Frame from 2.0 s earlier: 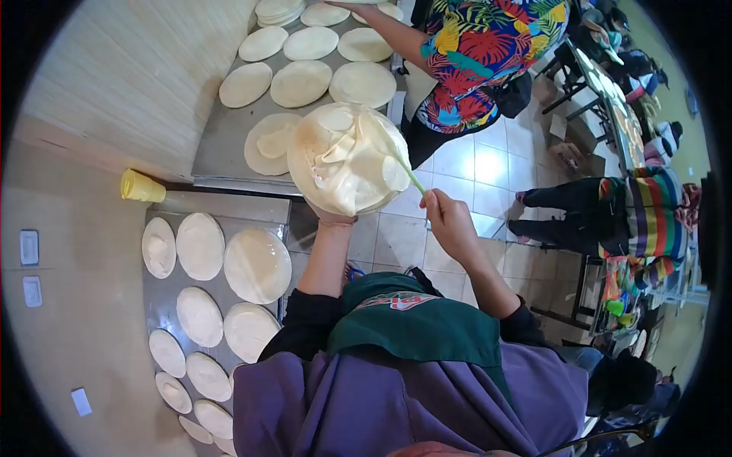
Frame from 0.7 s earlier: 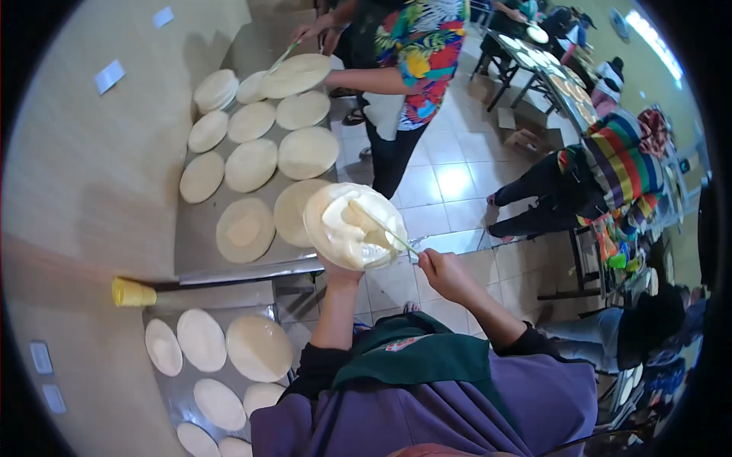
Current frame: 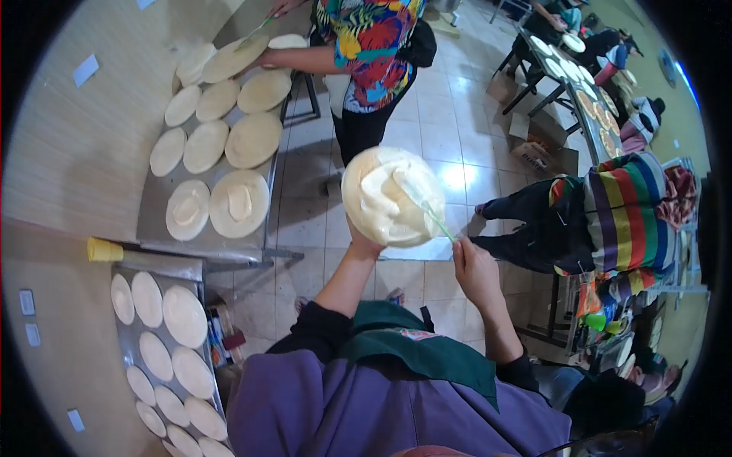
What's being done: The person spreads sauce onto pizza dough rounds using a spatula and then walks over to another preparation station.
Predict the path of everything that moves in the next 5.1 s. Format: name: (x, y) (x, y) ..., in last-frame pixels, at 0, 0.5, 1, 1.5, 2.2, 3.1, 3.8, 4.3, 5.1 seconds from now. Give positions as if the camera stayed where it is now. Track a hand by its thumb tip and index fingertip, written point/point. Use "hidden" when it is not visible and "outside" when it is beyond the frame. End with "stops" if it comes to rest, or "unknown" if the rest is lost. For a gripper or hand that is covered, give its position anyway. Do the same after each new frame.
green spatula: (426, 208) (279, 203) (195, 226) (188, 219) (213, 198) (234, 230) (232, 235) (219, 207) (221, 220)
large dough round with sauce: (392, 197) (249, 198) (172, 209) (174, 202) (149, 191) (165, 189) (156, 194) (156, 196) (152, 189)
left hand: (355, 193)/(371, 174) (215, 200)/(236, 176) (151, 200)/(169, 185) (151, 206)/(164, 184) (130, 208)/(136, 182) (143, 199)/(154, 176) (132, 206)/(142, 182) (135, 210)/(146, 185) (133, 204)/(141, 179)
right hand: (455, 245)/(460, 252) (311, 229)/(318, 236) (209, 238)/(214, 258) (202, 221)/(202, 242) (229, 201)/(226, 220) (250, 246)/(256, 244) (254, 246)/(260, 254) (237, 218)/(246, 236) (239, 233)/(249, 247)

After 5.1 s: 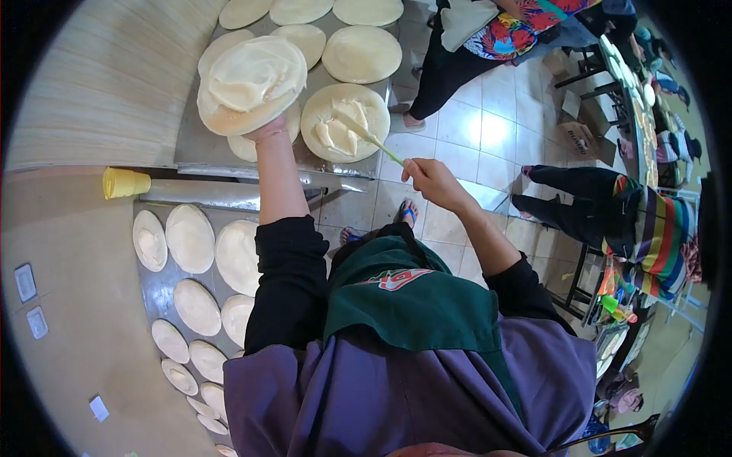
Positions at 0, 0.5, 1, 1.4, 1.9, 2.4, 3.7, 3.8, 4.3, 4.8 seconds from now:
green spatula: (373, 141) (352, 134) (370, 124) (372, 131) (288, 149) (282, 153) (257, 242) (255, 237) (275, 224) (289, 214)
large dough round with sauce: (252, 85) (216, 111) (276, 82) (212, 142) (150, 230) (160, 263) (227, 199) (229, 201) (256, 194) (248, 204)
left hand: (214, 105)/(230, 71) (179, 133)/(189, 98) (236, 96)/(255, 65) unknown
right hand: (406, 161)/(409, 180) (381, 152)/(379, 176) (403, 148)/(402, 171) (405, 157)/(406, 176) (318, 166)/(328, 166) (317, 165)/(311, 152) (299, 252)/(306, 247) (299, 245)/(309, 241) (320, 225)/(329, 215) (332, 218)/(339, 207)

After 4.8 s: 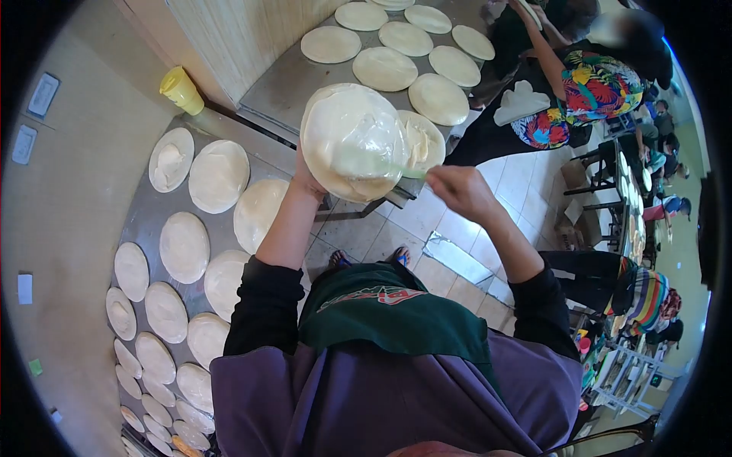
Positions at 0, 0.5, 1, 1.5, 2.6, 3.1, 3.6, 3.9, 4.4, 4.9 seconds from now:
green spatula: (391, 168) (387, 184) (414, 209) (417, 253) (440, 186) (445, 190) (413, 242) (418, 239) (461, 169) (401, 228)
large dough round with sauce: (353, 145) (350, 129) (358, 131) (370, 166) (350, 172) (334, 152) (341, 149) (349, 154) (371, 170) (388, 185)
left hand: (312, 119)/(341, 110) (302, 115)/(331, 95) (318, 135)/(343, 107) (328, 181)/(355, 147) (291, 186)/(325, 153) (291, 175)/(316, 139) (308, 175)/(332, 140) (303, 183)/(329, 140) (330, 187)/(352, 159) (347, 190)/(374, 165)
right hand: (429, 183)/(434, 180) (431, 202)/(435, 202) (455, 236)/(460, 238) (453, 281)/(457, 279) (467, 233)/(464, 234) (469, 234)/(469, 234) (447, 273)/(450, 269) (447, 271)/(449, 269) (484, 217)/(475, 224) (452, 254)/(453, 250)

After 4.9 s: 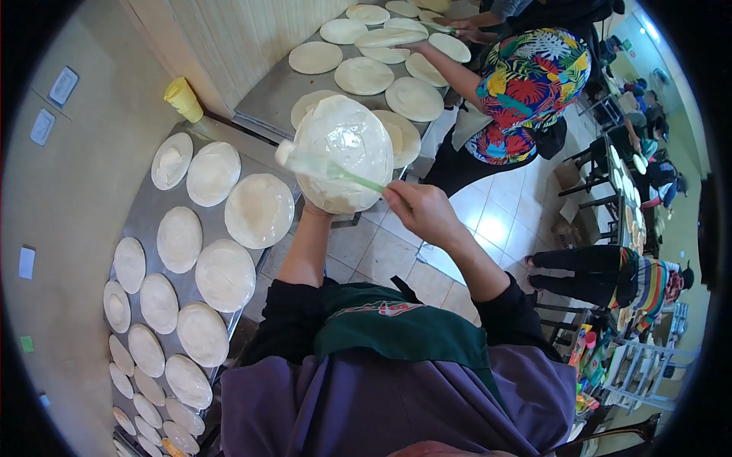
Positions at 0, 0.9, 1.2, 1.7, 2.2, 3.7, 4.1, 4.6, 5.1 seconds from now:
green spatula: (341, 173) (369, 135) (364, 140) (346, 167) (356, 160) (389, 124) (394, 139) (373, 173) (368, 183)
large dough round with sauce: (342, 154) (347, 168) (342, 164) hidden hidden (352, 165) (348, 161) (349, 160) (348, 154)
left hand: (306, 158)/(330, 140) (317, 154)/(345, 143) (313, 154)/(339, 142) unknown
right hand: (390, 193)/(395, 194) (395, 138)/(409, 149) (390, 158)/(397, 163) (385, 187)/(392, 185) (389, 184)/(394, 186) (430, 147)/(438, 161) (418, 177)/(421, 185) (394, 204)/(401, 208) (392, 208)/(398, 211)

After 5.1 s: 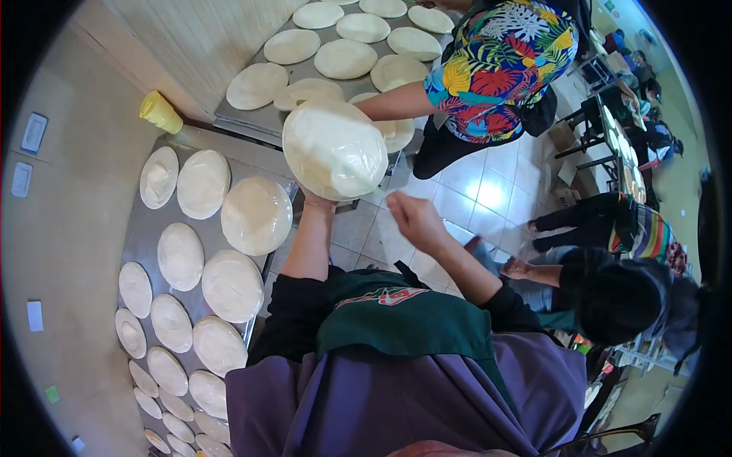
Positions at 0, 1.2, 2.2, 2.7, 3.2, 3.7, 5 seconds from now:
green spatula: (360, 179) (353, 163) (360, 225) (374, 211) (373, 215) (359, 232) (237, 272)
large dough round with sauce: (335, 149) (344, 170) (316, 138) (315, 135) (312, 134) (303, 141) (257, 244)
left hand: (293, 155)/(317, 135) (300, 143)/(341, 134) (272, 150)/(299, 116) (271, 152)/(299, 118) (274, 151)/(298, 119) (277, 162)/(296, 130) (229, 264)/(236, 240)
right hand: (389, 203)/(395, 205) (412, 176)/(422, 173) (403, 244)/(409, 243) (405, 244)/(406, 243) (407, 246)/(411, 244) (398, 249)/(397, 248) (277, 277)/(289, 271)

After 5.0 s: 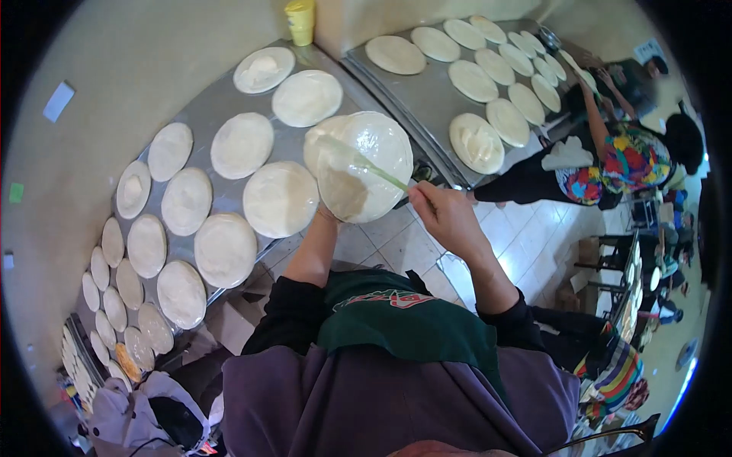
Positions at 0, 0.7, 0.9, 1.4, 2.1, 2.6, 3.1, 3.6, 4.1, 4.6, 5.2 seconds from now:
green spatula: (372, 167) (292, 110) (299, 112) (288, 109) (315, 94) (366, 106) (372, 99) (372, 97) (387, 110) (370, 152) (372, 163)
large dough round with sauce: (364, 167) (194, 120) (199, 108) (213, 105) stops
dough round with sauce dollop: (264, 70) (264, 70) (264, 70) (264, 70) (264, 70) (258, 61) (250, 54) (247, 76) (334, 107) (342, 104) (356, 104)
left hand: (331, 167)/(350, 150) (167, 131)/(172, 110) (174, 120)/(180, 102) (184, 127)/(193, 118) (239, 83)/(250, 87) (260, 65)/(241, 66) (233, 50)/(238, 43) (211, 82)/(233, 61) (283, 103)/(314, 86) (323, 104)/(343, 91) (337, 106)/(358, 93)
right hand: (416, 191)/(421, 195) (308, 136)/(304, 156) (311, 139)/(306, 159) (298, 131)/(295, 151) (322, 117)/(315, 138) (370, 135)/(358, 153) (384, 136)/(368, 153) (389, 131)/(380, 151) (421, 140)/(426, 149) (409, 189)/(410, 198) (404, 199)/(409, 207)

